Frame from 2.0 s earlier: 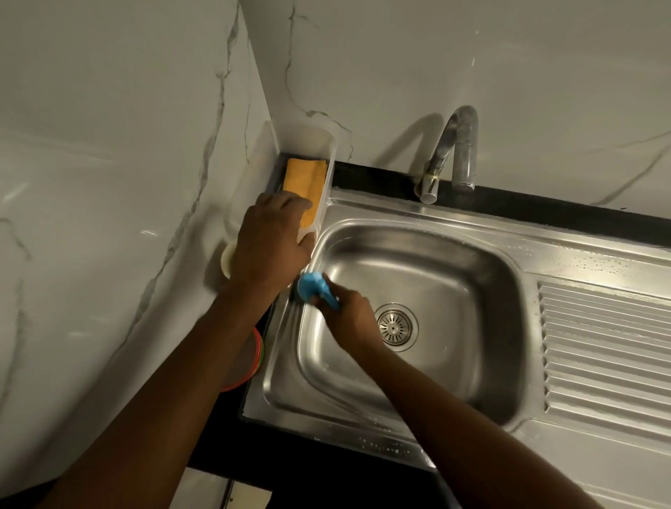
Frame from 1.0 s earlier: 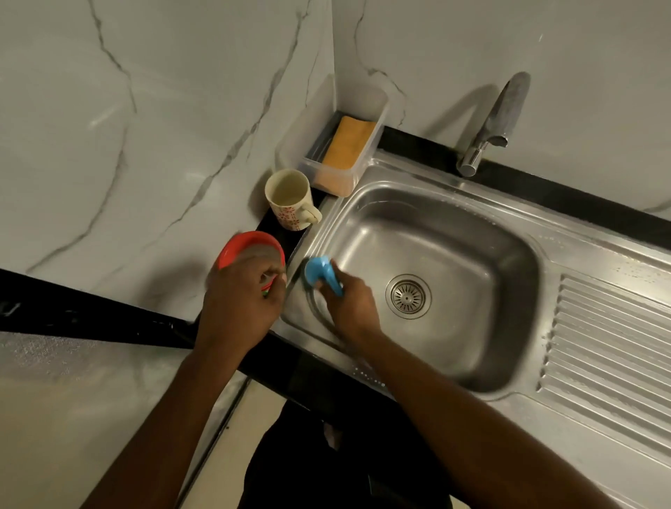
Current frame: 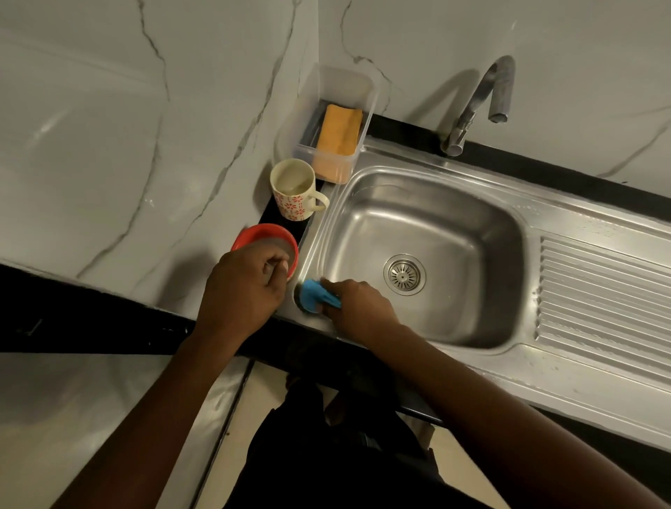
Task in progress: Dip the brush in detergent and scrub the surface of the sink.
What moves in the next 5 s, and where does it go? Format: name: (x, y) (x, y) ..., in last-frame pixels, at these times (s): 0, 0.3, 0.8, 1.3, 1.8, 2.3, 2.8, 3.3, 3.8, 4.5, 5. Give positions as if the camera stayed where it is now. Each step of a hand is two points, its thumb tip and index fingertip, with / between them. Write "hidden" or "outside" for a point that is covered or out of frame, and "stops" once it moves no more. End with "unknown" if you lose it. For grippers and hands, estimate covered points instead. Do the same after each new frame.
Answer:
blue dish brush: (316, 296) (313, 295) (363, 318) (414, 332) (377, 319) (297, 243) (262, 249) (357, 243) (364, 202) (341, 259) (347, 241)
left hand: (284, 260)/(283, 259) (287, 263)/(287, 263) (320, 260)/(325, 258) (340, 256)/(346, 255) (324, 261)/(329, 260) (264, 268)/(264, 263) (254, 266)/(255, 269) (309, 245)/(312, 248) (322, 251)/(325, 246) (331, 250)/(336, 244) (333, 251)/(338, 249)
right hand: (323, 302)/(324, 275) (320, 304)/(321, 276) (364, 329)/(367, 313) (412, 344)/(420, 325) (375, 328)/(380, 314) (303, 245)/(300, 227) (267, 252)/(269, 234) (370, 241)/(361, 249) (364, 213)/(360, 213) (348, 281)/(339, 269) (348, 262)/(343, 253)

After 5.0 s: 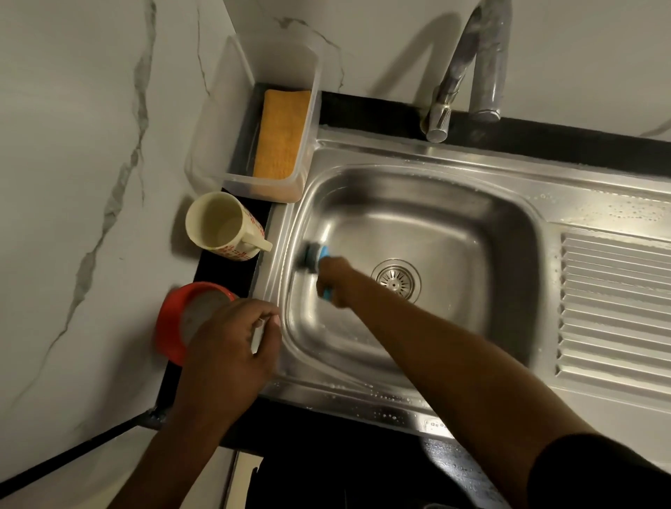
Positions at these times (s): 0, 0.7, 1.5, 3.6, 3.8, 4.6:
blue dish brush: (320, 257) (344, 193) (348, 194) (371, 201) (451, 222) (353, 219)
left hand: (277, 321)/(282, 318) (286, 315)/(292, 307) (295, 305)/(298, 300) (327, 283)/(332, 277) (321, 286)/(326, 281) (247, 301)/(253, 290)
right hand: (323, 284)/(318, 272) (346, 209)/(340, 202) (346, 195)/(346, 197) (379, 205)/(386, 213) (446, 224)/(444, 224) (361, 234)/(365, 244)

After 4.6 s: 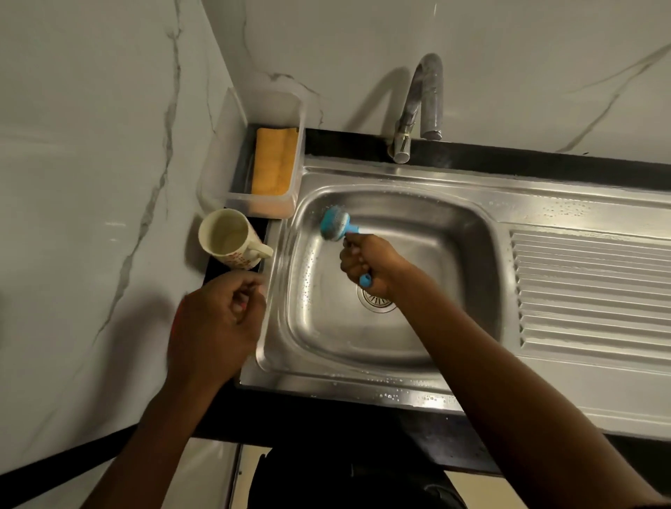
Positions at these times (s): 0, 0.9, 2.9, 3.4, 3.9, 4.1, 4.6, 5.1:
blue dish brush: (341, 227) hidden (441, 230) (344, 223) (348, 227) (324, 243) (319, 329) (321, 330)
left hand: (261, 289)/(266, 280) (182, 289)/(196, 279) (311, 292)/(324, 273) (298, 295)/(309, 277) (289, 304)/(301, 282) (287, 309)/(298, 289) (278, 300)/(287, 288) (279, 308)/(292, 294)
right hand: (348, 240)/(352, 246) (214, 346)/(206, 320) (425, 231)/(423, 233) (343, 220)/(357, 233) (343, 221)/(349, 233) (327, 237)/(327, 255) (318, 320)/(334, 335) (319, 322)/(337, 336)

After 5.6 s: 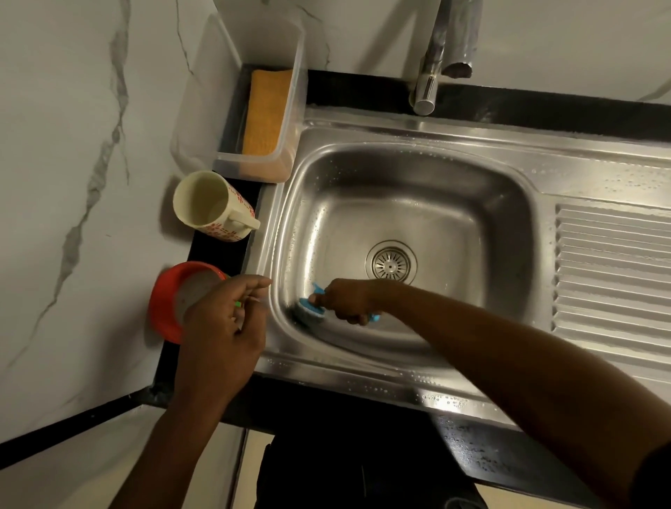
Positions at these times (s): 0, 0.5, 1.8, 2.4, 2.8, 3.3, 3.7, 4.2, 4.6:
blue dish brush: (315, 304) (314, 305) (327, 318) (328, 316) (377, 331) (408, 336) (433, 341) (461, 341) (410, 332)
left hand: (259, 298)/(271, 282) (249, 305)/(260, 286) (252, 306)/(264, 289) (267, 297)/(281, 283) (264, 296)/(277, 282) (279, 301)/(292, 287) (297, 300)/(312, 285) (314, 303)/(327, 289) (318, 311)/(328, 296)
right hand: (314, 298)/(329, 315) (313, 300)/(331, 315) (330, 310)/(353, 320) (328, 311)/(350, 323) (374, 325)/(401, 336) (403, 333)/(431, 342) (427, 337)/(458, 343) (458, 336)/(481, 336) (419, 332)/(432, 335)

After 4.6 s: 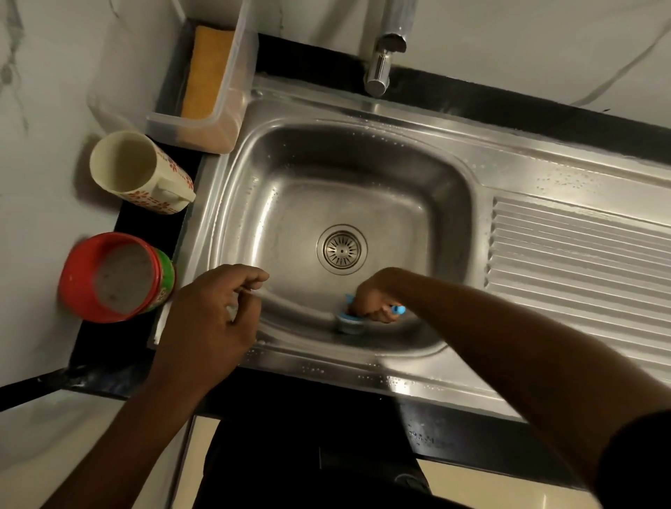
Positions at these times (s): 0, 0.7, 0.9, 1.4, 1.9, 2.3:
blue dish brush: (354, 315) (381, 317) (315, 311) (312, 315) (98, 266) (90, 287)
left hand: (251, 289)/(264, 274) (232, 288)/(249, 270) (215, 295)/(231, 278) (148, 314)/(161, 295) (76, 341)/(82, 339) (78, 345)/(84, 345)
right hand: (364, 315)/(374, 317) (381, 316)/(400, 321) (316, 307)/(337, 315) (309, 306)/(334, 321) (89, 269)/(125, 264) (84, 295)/(119, 275)

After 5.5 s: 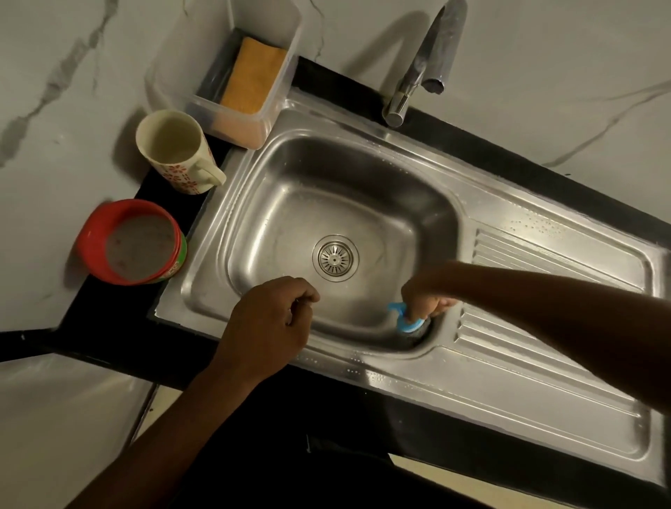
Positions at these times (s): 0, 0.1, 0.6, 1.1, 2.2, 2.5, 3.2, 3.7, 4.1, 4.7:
blue dish brush: (409, 319) (415, 291) (382, 306) (395, 261) (386, 256) (371, 212) (320, 191) (374, 211) (292, 256) (280, 248)
left hand: (305, 302)/(319, 298) (305, 302)/(319, 299) (301, 287)/(314, 285) (308, 275)/(318, 273) (297, 265)/(309, 263) (298, 258)/(306, 261) (288, 261)/(300, 261) (288, 259)/(298, 262) (282, 255)/(291, 259) (274, 256)/(285, 255)
right hand: (411, 314)/(428, 313) (417, 291)/(430, 292) (387, 313)/(391, 309) (389, 272)/(392, 271) (383, 269)/(387, 266) (366, 223)/(368, 221) (314, 205)/(316, 192) (368, 218)/(369, 221) (296, 264)/(302, 257) (286, 254)/(292, 245)

